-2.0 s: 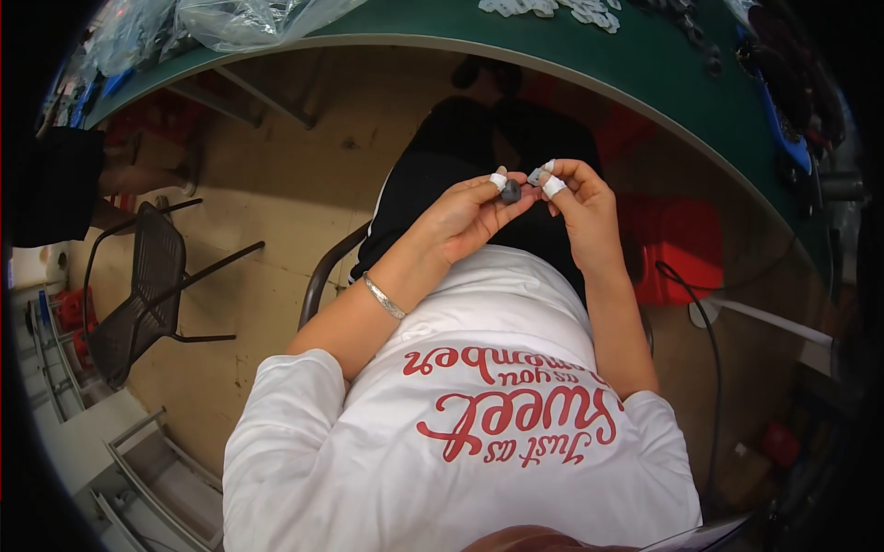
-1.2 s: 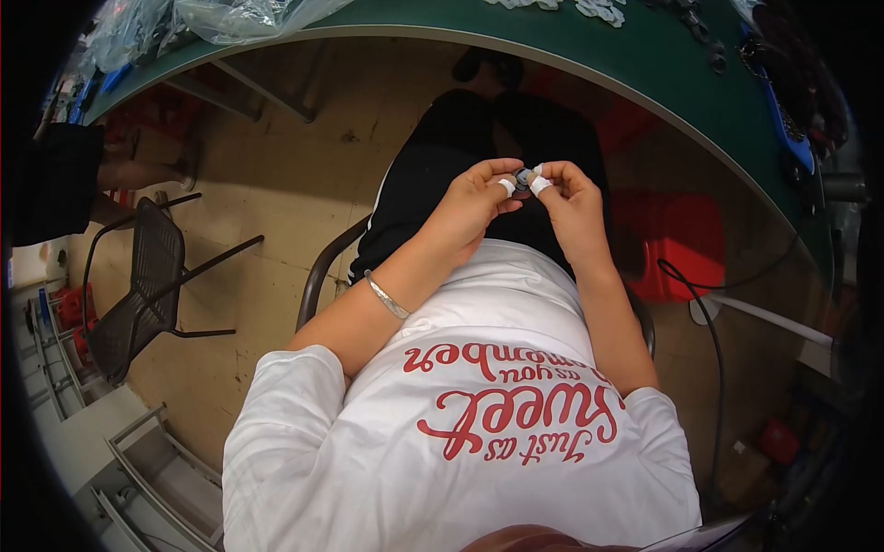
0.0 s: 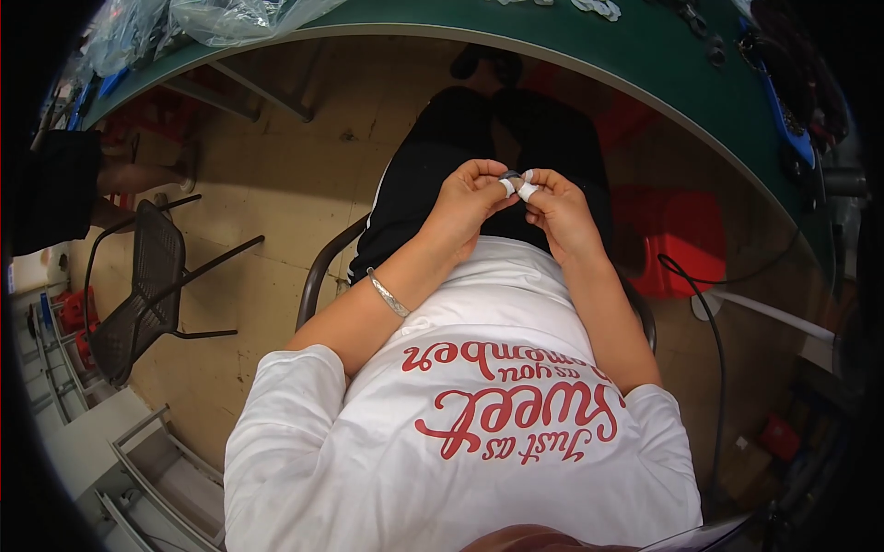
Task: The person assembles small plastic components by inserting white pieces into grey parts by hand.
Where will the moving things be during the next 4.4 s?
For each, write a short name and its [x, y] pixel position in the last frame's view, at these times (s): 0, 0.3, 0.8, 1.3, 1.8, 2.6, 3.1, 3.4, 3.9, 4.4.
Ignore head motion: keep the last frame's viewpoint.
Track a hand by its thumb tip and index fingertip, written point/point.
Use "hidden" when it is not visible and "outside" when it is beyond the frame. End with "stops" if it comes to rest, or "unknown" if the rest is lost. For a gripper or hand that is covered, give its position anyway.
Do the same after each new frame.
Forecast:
dark grey round plastic cap: hidden hidden hidden hidden hidden hidden hidden outside [554, 142] [556, 152]
small white plastic insert: hidden hidden hidden hidden hidden hidden hidden [662, 25] [576, 143] [562, 151]
left hand: [507, 183]/[507, 171] [507, 182]/[506, 168] [509, 173]/[510, 167] [542, 160]/[549, 176] [548, 152]/[554, 155] outside outside outside [558, 160]/[562, 127] [554, 164]/[556, 142]
right hand: [525, 186]/[522, 181] [527, 184]/[518, 178] [526, 186]/[517, 175] [541, 177]/[539, 162] [543, 169]/[544, 143] [656, 26]/[652, 18] [624, 5]/outside [667, 31]/[663, 22] [585, 153]/[581, 139] [575, 156]/[575, 148]

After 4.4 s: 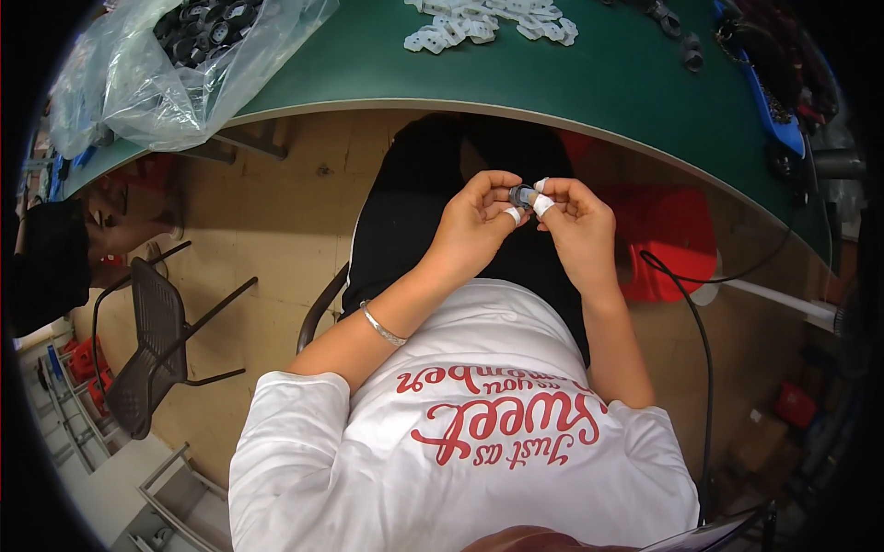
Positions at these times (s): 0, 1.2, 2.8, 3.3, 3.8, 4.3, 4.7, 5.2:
dark grey round plastic cap: [519, 196] [507, 196] [499, 210] [499, 212] [497, 215] [504, 215] [507, 208] [514, 218]
small white plastic insert: [526, 195] [510, 194] [502, 210] [501, 211] [498, 215] [504, 211] [509, 208] hidden
left hand: [518, 210]/[519, 184] [506, 209]/[507, 181] [495, 213]/[498, 200] [497, 212]/[500, 198] [492, 215]/[501, 196] [487, 201]/[495, 190] [510, 223]/[511, 199] [505, 229]/[515, 201]
right hand: [540, 199]/[540, 188] [520, 200]/[522, 190] [515, 216]/[509, 205] [516, 209]/[508, 200] [515, 211]/[508, 203] [515, 221]/[511, 208] [522, 207]/[524, 178] [526, 204]/[520, 192]

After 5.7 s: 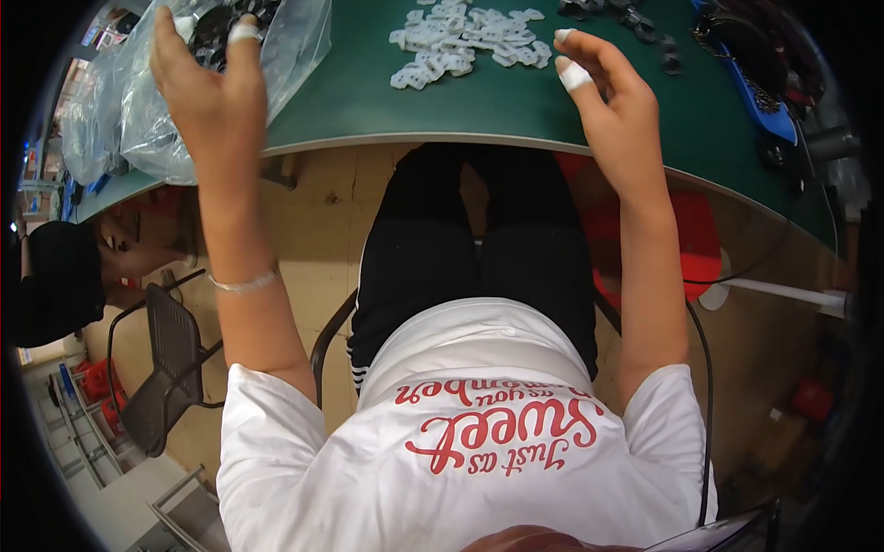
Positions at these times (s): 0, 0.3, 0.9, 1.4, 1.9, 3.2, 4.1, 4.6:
small white plastic insert: hidden hidden hidden [530, 61] [529, 58] [503, 234] [496, 250] [490, 257]
left hand: [254, 13]/outside outside [614, 43]/[621, 20] outside outside [483, 245]/[494, 230] [482, 244]/[495, 235] [482, 252]/[488, 245]
right hand: [557, 70]/[561, 36] [537, 70]/[538, 41] [547, 81]/[542, 63] [553, 76]/[544, 58] [553, 72]/[543, 52] [518, 245]/[512, 233] [510, 248]/[508, 233] [501, 258]/[498, 253]

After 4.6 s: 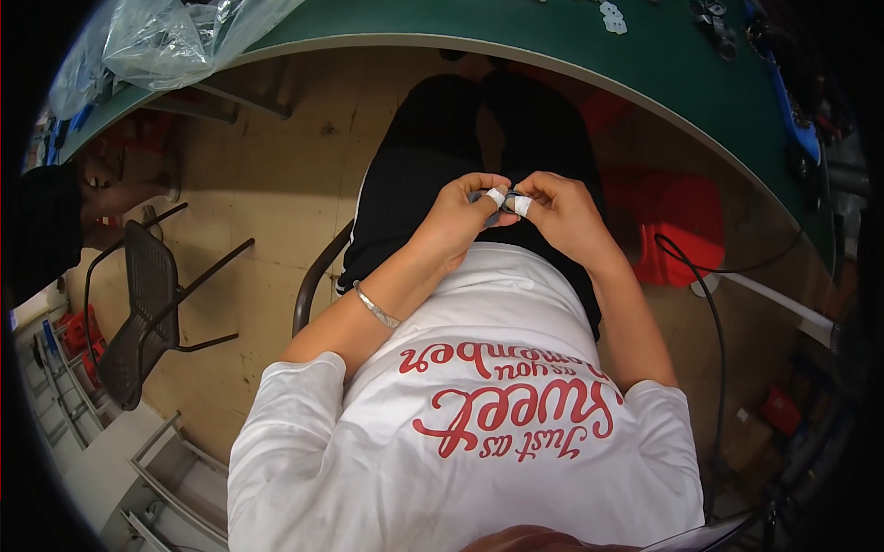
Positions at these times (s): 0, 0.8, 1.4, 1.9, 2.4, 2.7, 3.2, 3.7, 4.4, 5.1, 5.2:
dark grey round plastic cap: hidden hidden hidden hidden hidden [517, 142] [508, 176] [512, 178] [507, 195] [509, 201] [508, 194]
small white plastic insert: [615, 25] [615, 25] [615, 25] [615, 25] [614, 28] [628, 26] [524, 173] [515, 176] [509, 193] hidden hidden
dark grey round plastic cap: [488, 217] [487, 216] [476, 202] [483, 207] hidden hidden hidden [499, 204] [487, 213] [483, 202] [477, 195]
left hand: [502, 192]/[508, 187] [500, 192]/[502, 187] [514, 203]/[511, 177] [518, 212]/[521, 178] outside [526, 134]/[528, 122] [509, 185]/[521, 162] [504, 184]/[519, 163] [496, 192]/[500, 172] [517, 207]/[513, 167] [513, 210]/[508, 158]
right hand: [521, 202]/[518, 197] [518, 201]/[512, 190] [529, 196]/[525, 174] [531, 190]/[527, 165] [628, 31]/[640, 22] [632, 34]/[643, 34] [537, 178]/[539, 171] [522, 181]/[523, 174] [520, 199]/[512, 186] [522, 205]/[520, 185] [530, 195]/[531, 171]

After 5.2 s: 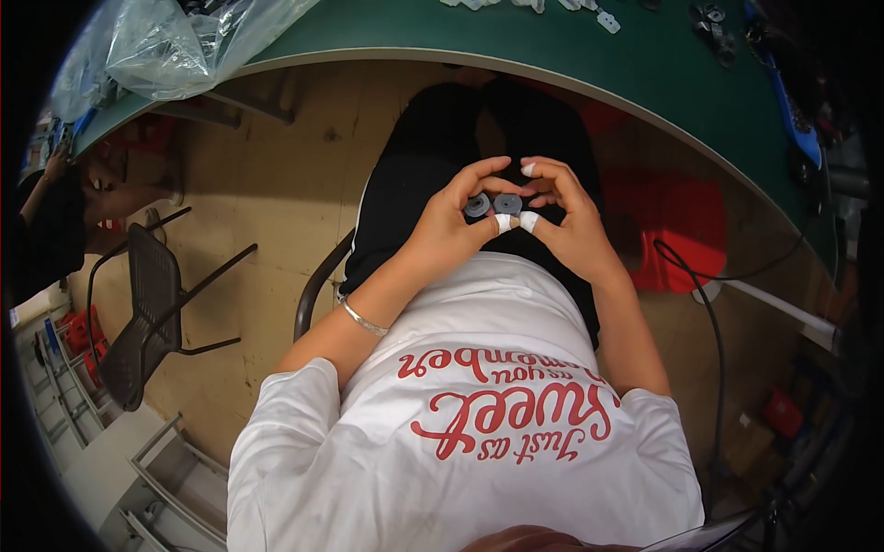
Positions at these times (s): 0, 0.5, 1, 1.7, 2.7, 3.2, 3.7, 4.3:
dark grey round plastic cap: [477, 206] [482, 158] [490, 70] [521, 184] [523, 175] [492, 182] hidden hidden
small white plastic insert: [608, 22] [608, 22] [609, 24] [535, 172] [533, 183] [523, 160] [506, 139] [535, 158]
left hand: [512, 220]/[507, 168] outside [460, 27]/[511, 50] [502, 168]/[523, 163] [500, 166]/[519, 159] [507, 143]/[523, 161] [486, 127]/[500, 127] [517, 148]/[527, 149]
right hand: [530, 205]/[530, 182] [603, 160]/[602, 148] [623, 31]/[627, 20] [545, 182]/[549, 172] [549, 198]/[549, 191] [557, 186]/[551, 162] [592, 85]/[573, 56] [626, 28]/[623, 16]

